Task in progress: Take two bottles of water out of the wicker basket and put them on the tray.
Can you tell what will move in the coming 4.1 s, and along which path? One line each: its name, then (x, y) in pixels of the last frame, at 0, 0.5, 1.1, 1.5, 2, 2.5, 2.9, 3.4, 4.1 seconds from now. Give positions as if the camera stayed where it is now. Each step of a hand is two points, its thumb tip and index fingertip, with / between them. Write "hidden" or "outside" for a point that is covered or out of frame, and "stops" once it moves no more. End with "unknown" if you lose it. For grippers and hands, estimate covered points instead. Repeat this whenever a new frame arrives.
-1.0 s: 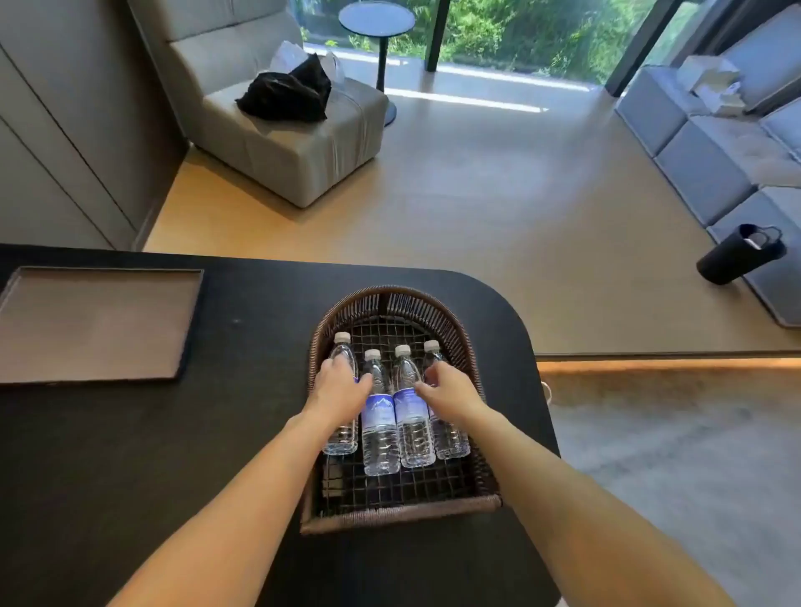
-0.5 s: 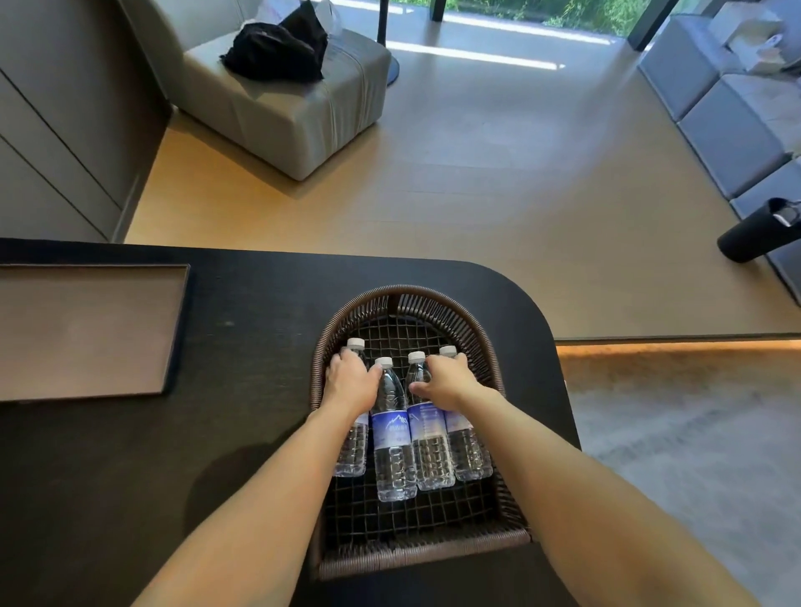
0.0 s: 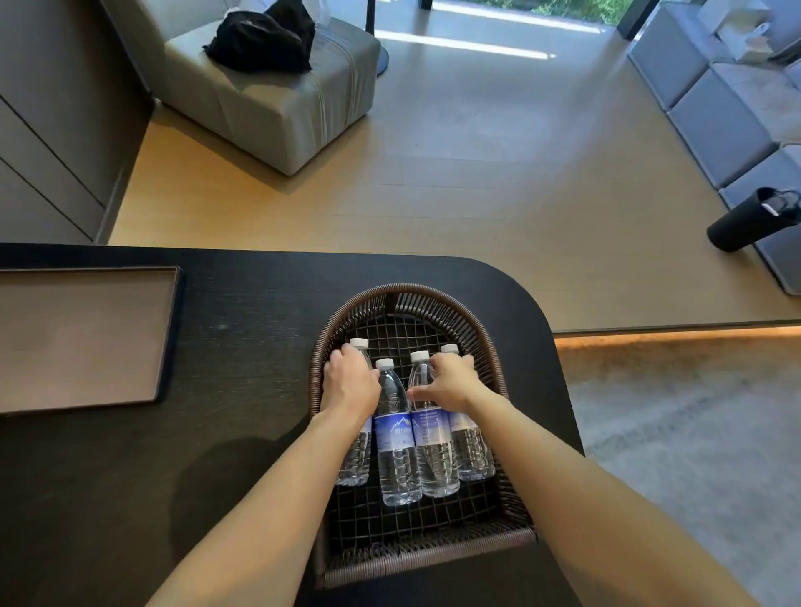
clear water bottle with blue label: (355, 415) (367, 440) (369, 466) (322, 531) outside outside outside outside outside
clear water bottle with blue label: (432, 427) (443, 449) (464, 484) outside outside outside outside outside outside
left hand: (374, 366)/(352, 352) (395, 419)/(376, 375) (397, 480)/(371, 433) outside/(314, 530) outside outside outside outside outside
right hand: (404, 391)/(431, 382) (431, 439)/(440, 395) (447, 482)/(476, 429) (425, 606)/(477, 540) outside outside outside outside outside

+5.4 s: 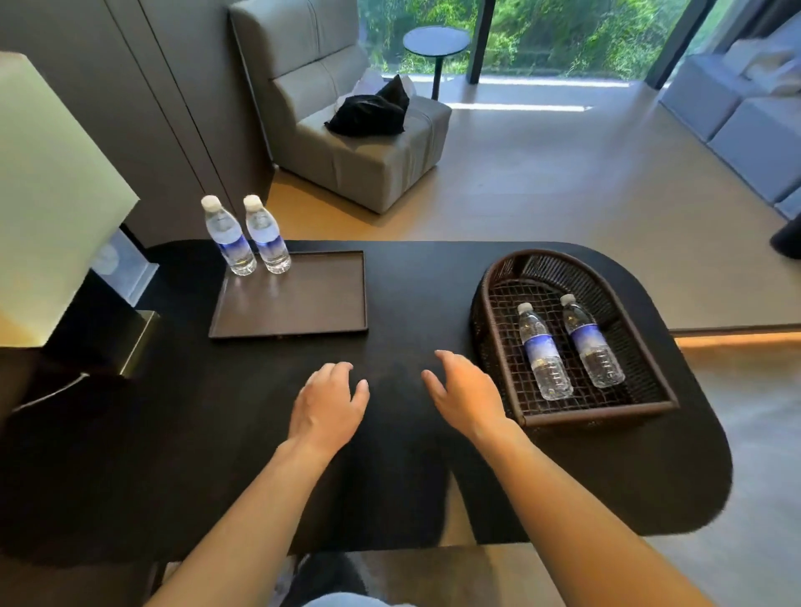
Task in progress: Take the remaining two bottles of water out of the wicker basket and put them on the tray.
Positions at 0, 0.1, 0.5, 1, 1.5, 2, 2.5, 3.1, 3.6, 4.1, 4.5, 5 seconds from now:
clear water bottle with blue label: (543, 353) (543, 353) (543, 353) (543, 353) (543, 353) (541, 354) (561, 351) (588, 367) (430, 385) (238, 324) (220, 273) (217, 258)
clear water bottle with blue label: (591, 342) (591, 342) (591, 342) (591, 342) (591, 342) (567, 345) (594, 345) (638, 369) (492, 381) (287, 305) (260, 278) (252, 260)
left hand: (362, 378)/(349, 363) (397, 390)/(382, 374) (525, 387)/(510, 377) (562, 331)/(545, 335) (543, 316)/(517, 322) (548, 317)/(530, 320) (573, 329)/(566, 320) (608, 361)/(592, 322) (448, 370)/(430, 333) (253, 315)/(233, 285) (233, 273)/(215, 249) (233, 259)/(210, 235)
right hand: (424, 369)/(438, 348) (462, 386)/(473, 365) (582, 390)/(588, 380) (598, 332)/(602, 337) (563, 321)/(577, 321) (551, 322)/(565, 321) (585, 335)/(591, 317) (616, 366)/(648, 326) (471, 377)/(491, 336) (277, 312)/(290, 273) (249, 284)/(267, 255) (241, 263)/(261, 239)

